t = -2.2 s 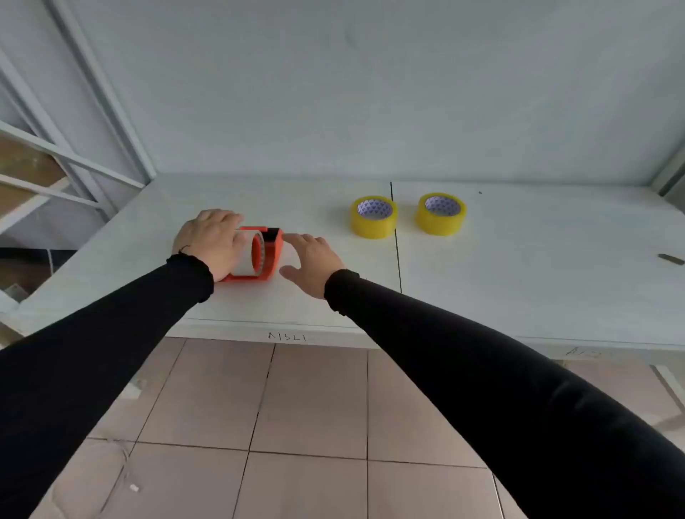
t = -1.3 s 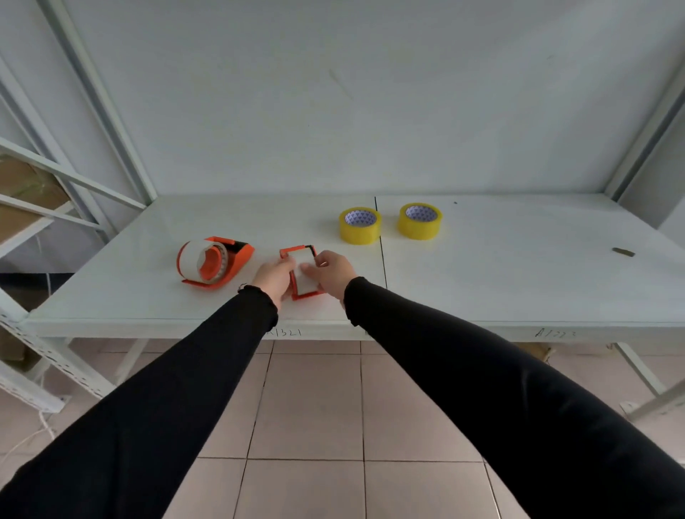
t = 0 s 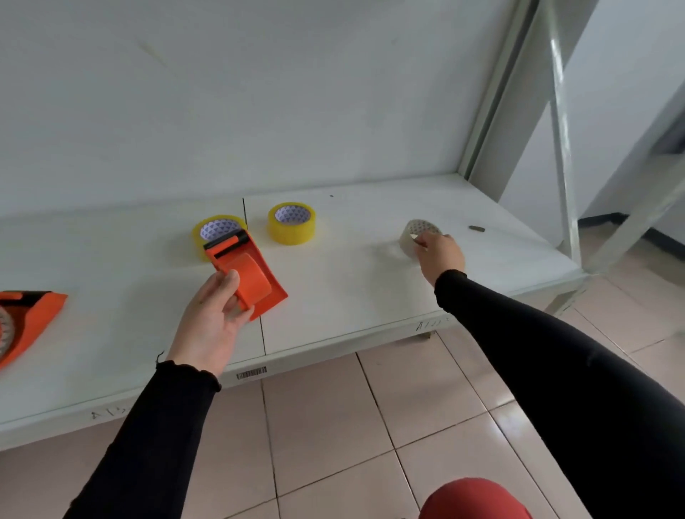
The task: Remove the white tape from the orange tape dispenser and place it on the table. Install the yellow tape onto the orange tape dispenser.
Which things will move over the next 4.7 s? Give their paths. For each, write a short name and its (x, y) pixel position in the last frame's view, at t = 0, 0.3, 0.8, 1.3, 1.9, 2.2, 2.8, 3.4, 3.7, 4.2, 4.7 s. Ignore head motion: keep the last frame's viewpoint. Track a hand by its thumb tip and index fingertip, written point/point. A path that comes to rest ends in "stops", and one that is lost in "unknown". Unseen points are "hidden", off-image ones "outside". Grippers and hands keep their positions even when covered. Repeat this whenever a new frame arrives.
orange tape dispenser: (247, 274) (237, 276) (177, 279) (178, 283) (180, 271) (180, 268) (218, 263) (241, 262) (240, 263) (228, 269) (242, 275)
white tape roll: (420, 238) (425, 238) (433, 239) stops
yellow tape roll: (219, 234) (219, 234) (214, 238) (228, 229) (229, 253) (229, 268) (229, 287) (251, 293) (254, 295) (253, 295) (274, 300)
left hand: (238, 273)/(249, 269) (230, 273)/(235, 271) (166, 276)/(175, 271) (169, 276)/(176, 273) (185, 269)/(194, 267) (197, 272)/(205, 269) (231, 278)/(232, 274) (257, 295)/(253, 280) (252, 290)/(256, 275) (274, 291)/(278, 293) (299, 315)/(291, 310)
right hand: (421, 246)/(417, 242) (421, 240)/(416, 226) (236, 246)/(217, 227) (247, 221)/(243, 229) (250, 273)/(248, 275) (248, 283)/(253, 295) (239, 265)/(258, 248) (255, 254)/(255, 258) (258, 252)/(257, 256) (256, 253)/(258, 263) (292, 238)/(304, 249)

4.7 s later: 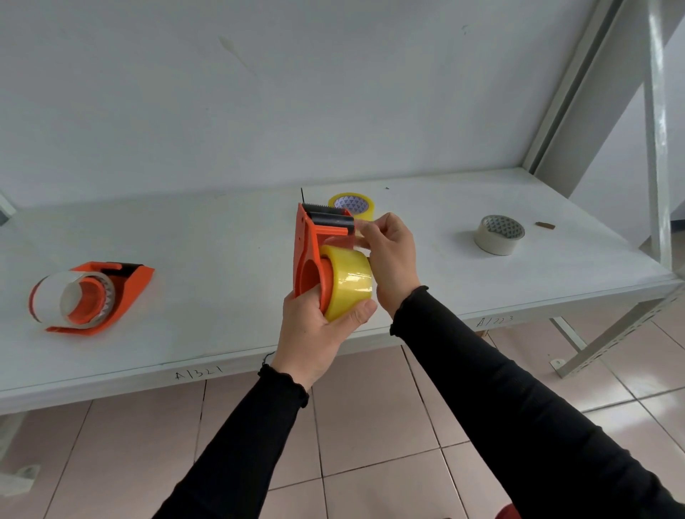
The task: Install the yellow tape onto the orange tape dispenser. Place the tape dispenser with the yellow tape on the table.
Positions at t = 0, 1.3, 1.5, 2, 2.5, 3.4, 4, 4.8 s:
orange tape dispenser: (319, 255) (294, 236) (294, 229) (268, 222) (275, 226) (267, 245) (279, 239) (300, 240)
yellow tape roll: (345, 281) (284, 260) (282, 251) (255, 243) (295, 236) (291, 249) (309, 239) (330, 238)
left hand: (371, 296)/(361, 293) (304, 252)/(322, 291) (291, 237)/(311, 276) (252, 224)/(281, 232) (264, 277)/(257, 275) (241, 297)/(246, 283) (251, 293)/(244, 280) (259, 292)/(253, 276)
right hand: (360, 223)/(372, 234) (317, 235)/(305, 241) (303, 242)/(281, 244) (286, 241)/(265, 241) (298, 221)/(267, 206) (207, 228)/(188, 216) (273, 250)/(268, 233) (291, 247)/(290, 238)

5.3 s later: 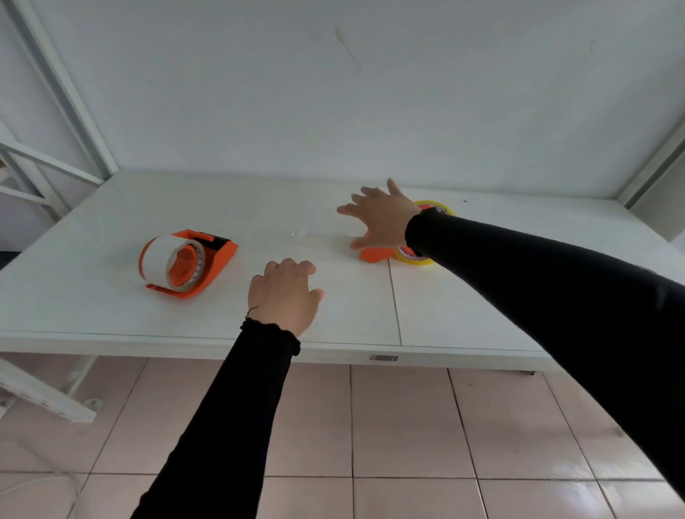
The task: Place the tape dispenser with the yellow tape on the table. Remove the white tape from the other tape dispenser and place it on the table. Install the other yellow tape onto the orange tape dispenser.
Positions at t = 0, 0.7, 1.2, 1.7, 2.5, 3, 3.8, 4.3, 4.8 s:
orange tape dispenser: (195, 262) (195, 261) (272, 243) (350, 259) (357, 257) (367, 252) (351, 257) (363, 256) (379, 256)
white tape roll: (172, 262) (171, 262) (274, 252) (433, 251) (560, 267) stops
yellow tape roll: (430, 210) (430, 210) (430, 210) (430, 210) (430, 210) (450, 212) (393, 271) (366, 284) (389, 287)
left hand: (318, 284)/(312, 264) (152, 242)/(159, 258) (253, 241)/(273, 247) (346, 254)/(360, 255) (357, 257)/(365, 254) (367, 253)/(376, 250) (360, 259)/(372, 253) (376, 266)/(374, 261) (397, 286)/(390, 270)
right hand: (350, 247)/(342, 208) (182, 274)/(182, 267) (270, 255)/(288, 275) (437, 259)/(429, 269) (493, 238)/(479, 215) (459, 222)/(453, 208) (400, 276)/(403, 282) (381, 258)/(392, 248) (390, 236)/(404, 247)

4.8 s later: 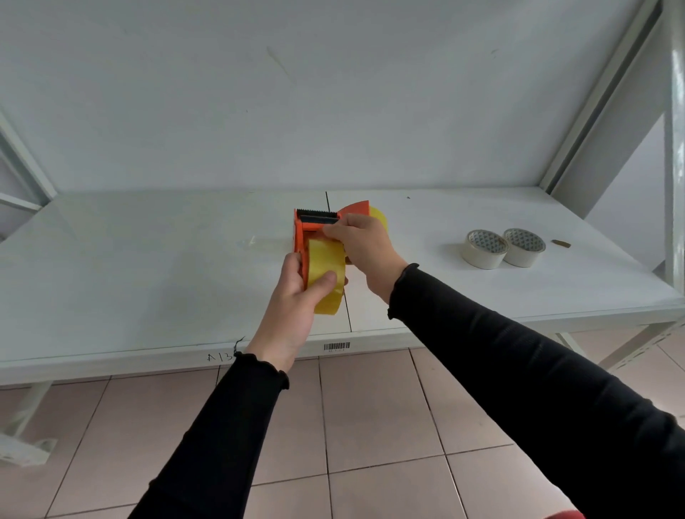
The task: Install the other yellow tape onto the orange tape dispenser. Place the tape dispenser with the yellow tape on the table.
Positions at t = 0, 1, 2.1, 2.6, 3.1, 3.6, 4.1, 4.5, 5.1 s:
orange tape dispenser: (317, 248) (331, 245) (305, 226) (285, 211) (300, 247) (306, 264) (300, 265) (300, 269) (341, 274)
yellow tape roll: (325, 274) (333, 276) (289, 242) (265, 233) (328, 257) (336, 269) (328, 272) (329, 273) (372, 276)
left hand: (332, 272)/(325, 259) (356, 275)/(350, 261) (294, 240)/(313, 260) (252, 230)/(277, 228) (235, 299)/(228, 288) (246, 299)/(242, 286) (241, 301)/(239, 289) (248, 303)/(247, 290) (261, 305)/(262, 290)
right hand: (325, 229)/(337, 237) (335, 181)/(341, 192) (299, 239)/(286, 241) (283, 239)/(270, 239) (323, 241)/(296, 222) (290, 268)/(295, 246) (244, 237)/(232, 214) (285, 275)/(284, 260) (333, 275)/(345, 278)

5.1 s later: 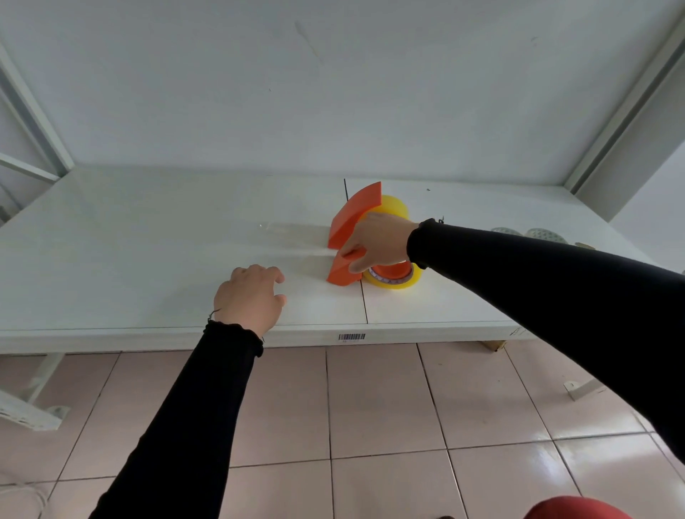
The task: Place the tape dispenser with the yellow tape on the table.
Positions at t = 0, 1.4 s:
orange tape dispenser: (361, 264) (397, 274)
yellow tape roll: (392, 269) (429, 279)
left hand: (278, 291)/(280, 275) (302, 291)/(300, 275)
right hand: (352, 266)/(365, 269) (385, 277)/(373, 267)

